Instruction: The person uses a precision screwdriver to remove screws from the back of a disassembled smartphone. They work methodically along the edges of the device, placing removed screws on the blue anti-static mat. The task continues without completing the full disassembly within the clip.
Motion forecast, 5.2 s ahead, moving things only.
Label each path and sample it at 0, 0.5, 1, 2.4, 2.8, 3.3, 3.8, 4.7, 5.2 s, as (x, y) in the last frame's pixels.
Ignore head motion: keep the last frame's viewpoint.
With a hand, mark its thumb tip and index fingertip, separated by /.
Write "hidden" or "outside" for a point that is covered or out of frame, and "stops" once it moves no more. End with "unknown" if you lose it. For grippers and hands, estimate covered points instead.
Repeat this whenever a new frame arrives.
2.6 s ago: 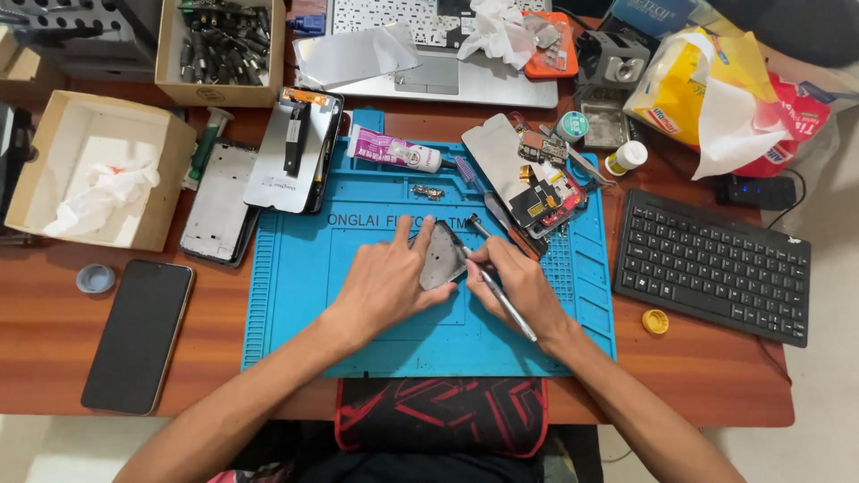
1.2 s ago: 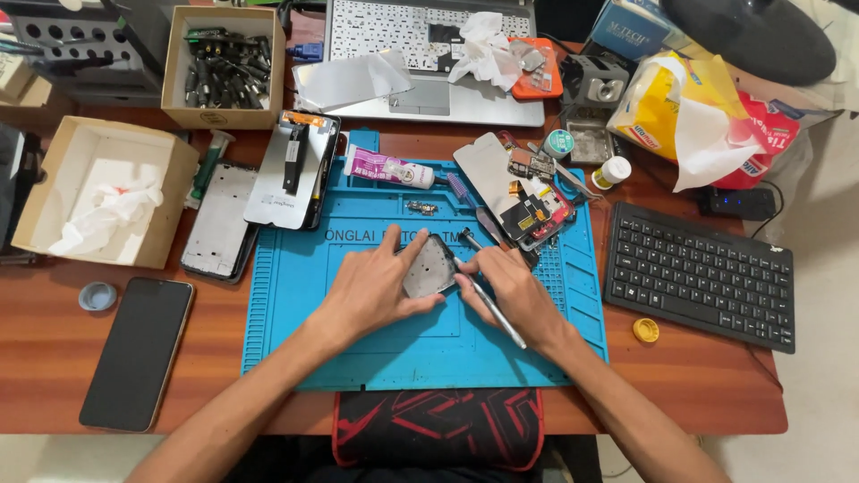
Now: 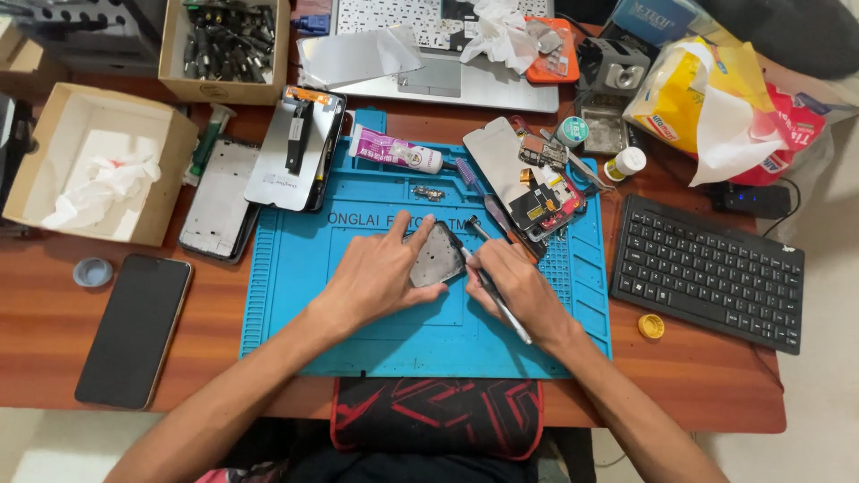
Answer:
left hand: (442, 286)/(431, 219) (444, 286)/(431, 220) (443, 287)/(431, 221) (441, 285)/(429, 221) (447, 286)/(427, 223) (447, 287)/(427, 222) (450, 286)/(426, 224) (460, 282)/(424, 225) (466, 287)/(423, 228)
right hand: (466, 270)/(470, 270) (468, 269)/(472, 270) (464, 264)/(475, 272) (467, 276)/(470, 274) (470, 277)/(472, 276) (467, 277)/(473, 281) (467, 278)/(475, 290) (463, 271)/(470, 273) (460, 271)/(468, 273)

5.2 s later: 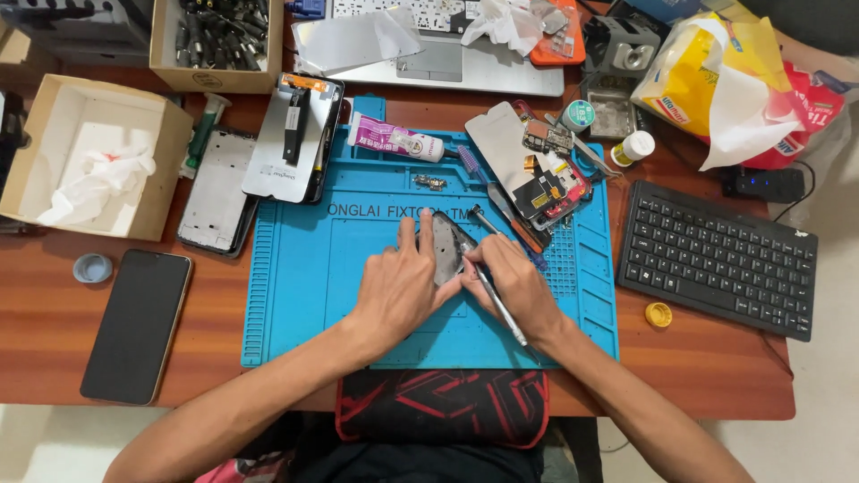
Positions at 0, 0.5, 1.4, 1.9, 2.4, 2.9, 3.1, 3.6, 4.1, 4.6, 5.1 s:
silver precision screwdriver: (491, 293) (499, 286) (493, 282) (497, 280) (501, 276) (511, 262) (501, 284) (505, 275) (505, 269) (511, 279) (509, 282)
left hand: (469, 277)/(425, 218) (461, 278)/(425, 217) (458, 275)/(426, 215) (449, 278)/(432, 209) (440, 276)/(428, 216) (440, 275)/(426, 216) (449, 277)/(430, 216) (447, 280)/(427, 220) stops
right hand: (464, 262)/(471, 264) (476, 255)/(476, 247) (460, 256)/(466, 252) (465, 250)/(470, 247) (473, 248)/(479, 246) (475, 236)/(480, 237) (465, 261)/(476, 257) (471, 248)/(480, 249) (469, 244)/(479, 241) (476, 251)/(482, 249) (477, 255)/(482, 251)

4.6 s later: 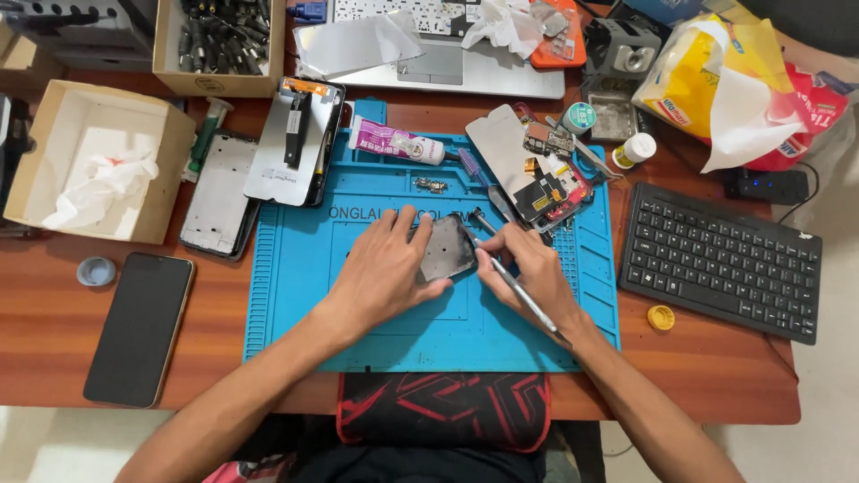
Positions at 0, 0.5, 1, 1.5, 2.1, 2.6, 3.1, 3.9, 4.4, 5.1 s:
grey smartphone frame with black rim: (438, 252) (437, 254) (436, 254) (440, 255) (440, 255) (440, 255) (426, 249) (399, 226) stops
left hand: (443, 281)/(426, 222) (443, 284)/(426, 224) (442, 285)/(424, 224) (451, 286)/(428, 225) (452, 287)/(426, 227) (450, 287)/(425, 228) (426, 282)/(425, 222) (426, 242)/(439, 241) stops
right hand: (476, 253)/(482, 252) (477, 257)/(482, 253) (474, 257)/(482, 261) (471, 253)/(481, 260) (474, 255)/(485, 262) (474, 251)/(483, 258) (472, 249)/(478, 254) (483, 268)/(489, 269) stops

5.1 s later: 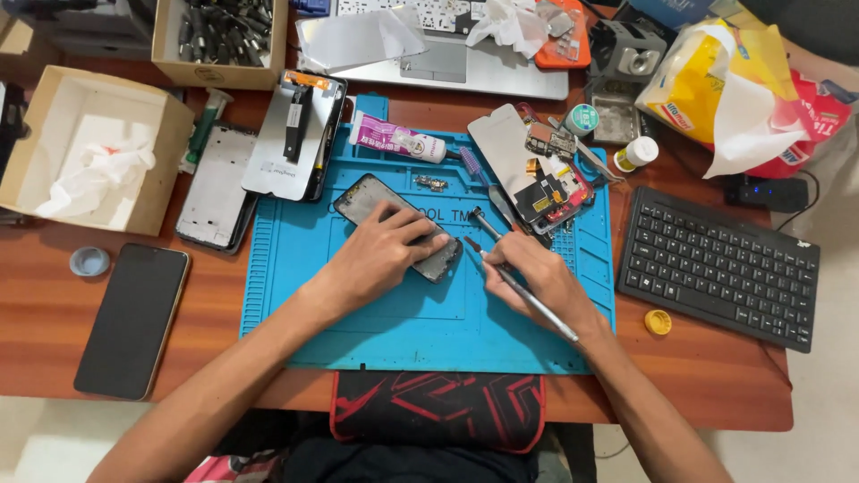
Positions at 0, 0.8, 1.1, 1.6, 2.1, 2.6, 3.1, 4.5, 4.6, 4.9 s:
silver precision screwdriver: (522, 291) (518, 299) (519, 295) (503, 305) (509, 298) (503, 308) (520, 292) (505, 300) stops

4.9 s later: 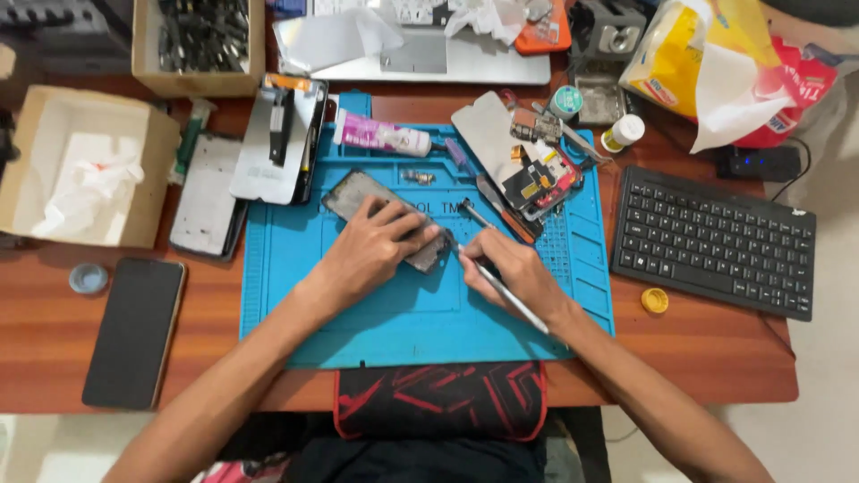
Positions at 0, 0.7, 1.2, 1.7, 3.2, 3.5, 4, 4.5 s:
grey smartphone frame with black rim: (385, 220) (384, 226) (382, 223) (382, 221) (389, 219) (397, 224) (404, 230) (405, 231)
silver precision screwdriver: (501, 287) (503, 294) (497, 288) (498, 280) (496, 264) (495, 268) (485, 275) (482, 274)
left hand: (422, 238)/(429, 233) (430, 241)/(427, 236) (422, 240)/(428, 230) (422, 239)/(424, 232) (435, 245)/(434, 238) (441, 254)/(442, 247) (444, 261)/(449, 254) (443, 260)/(450, 253)
right hand: (458, 259)/(465, 259) (466, 264)/(472, 263) (463, 263)/(467, 261) (460, 253)/(466, 253) (459, 234)/(455, 221) (461, 241)/(463, 237) (464, 248)/(470, 250) (464, 251)/(470, 251)

